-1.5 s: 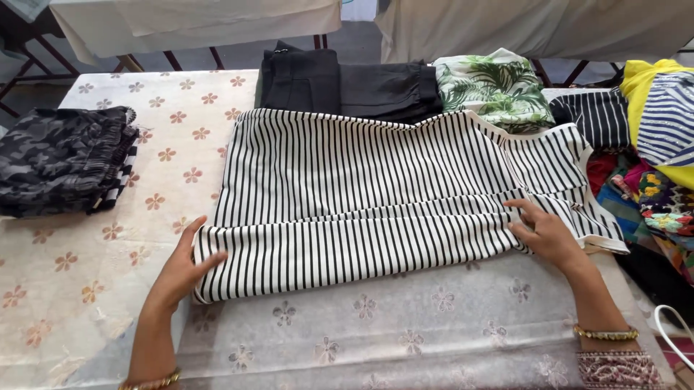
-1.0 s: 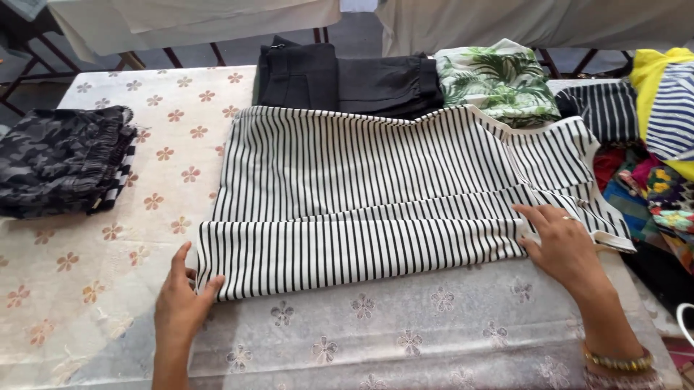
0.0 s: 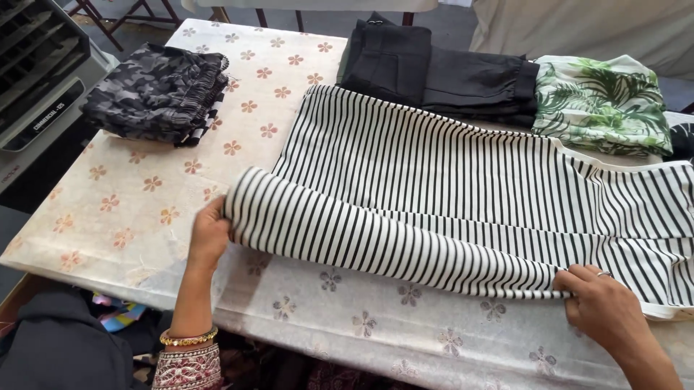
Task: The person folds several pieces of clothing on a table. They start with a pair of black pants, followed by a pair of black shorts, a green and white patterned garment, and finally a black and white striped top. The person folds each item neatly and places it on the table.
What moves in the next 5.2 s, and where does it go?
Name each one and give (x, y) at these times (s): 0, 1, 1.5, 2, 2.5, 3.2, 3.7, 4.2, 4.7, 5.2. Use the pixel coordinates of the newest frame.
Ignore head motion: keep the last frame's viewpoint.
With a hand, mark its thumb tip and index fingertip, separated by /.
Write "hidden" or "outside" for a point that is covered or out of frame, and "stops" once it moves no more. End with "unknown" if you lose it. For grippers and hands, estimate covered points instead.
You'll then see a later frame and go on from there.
black and white striped top: (455, 200) (460, 200) (459, 202) (455, 203) (464, 205) (456, 208) (475, 205) (438, 211) (444, 215) (447, 228)
left hand: (229, 219)/(240, 197) (261, 228)/(284, 197) (232, 218)/(235, 214) (331, 253)/(342, 247) (299, 200)/(293, 172) (323, 123)/(309, 105) (323, 127)/(298, 104) (314, 113)/(305, 96) (303, 113)/(301, 110) (275, 142)/(280, 136)
right hand: (574, 294)/(563, 287) (357, 270)/(339, 242) (358, 268)/(339, 243) (357, 270)/(342, 245) (359, 276)/(342, 241) (325, 246)/(313, 220) (385, 175)/(378, 159) (516, 145)/(509, 133) (555, 175)/(556, 167) (564, 214)/(561, 209)

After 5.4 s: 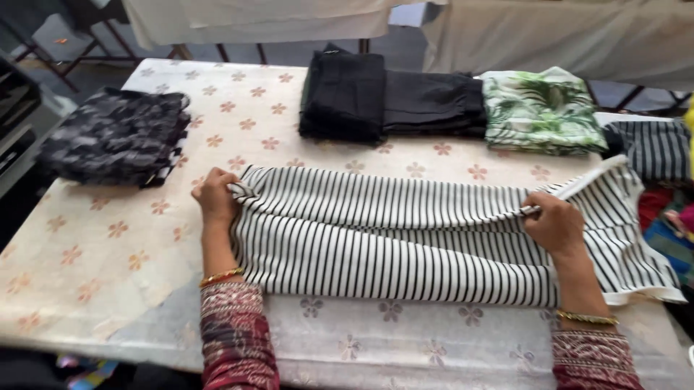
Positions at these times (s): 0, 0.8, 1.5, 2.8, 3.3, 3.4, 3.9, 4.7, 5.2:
left hand: (232, 187)/(239, 183) (253, 173)/(258, 184) (264, 164)/(270, 162) (219, 169)/(202, 158) (256, 193)/(241, 198) (252, 204)/(231, 187) (260, 217)/(240, 207) (268, 221)/(266, 212) (262, 231)/(258, 208)
right hand: (530, 210)/(525, 205) (301, 221)/(294, 197) (293, 227)/(283, 209) (306, 218)/(276, 214) (298, 216)/(282, 211) (298, 216)/(282, 210) (308, 200)/(295, 192) (304, 210)/(300, 207) (299, 219)/(286, 218)

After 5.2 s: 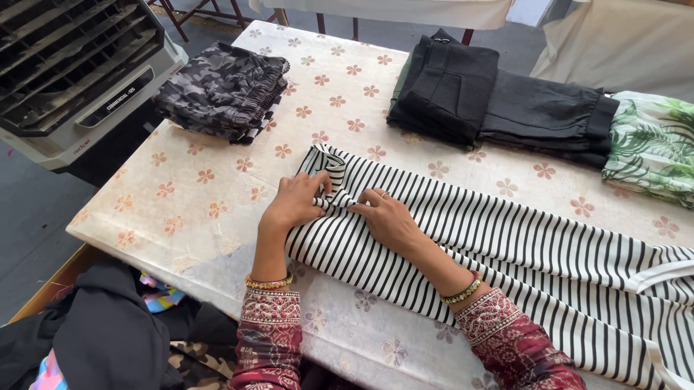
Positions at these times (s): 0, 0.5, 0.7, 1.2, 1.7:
left hand: (324, 215)/(326, 193) (327, 229)/(336, 216) (328, 231)/(334, 218) (349, 221)/(354, 202) (317, 203)/(308, 205)
right hand: (362, 212)/(350, 208) (360, 237)/(343, 229) (364, 243)/(335, 221) (362, 249)/(345, 221) (352, 234)/(346, 217)

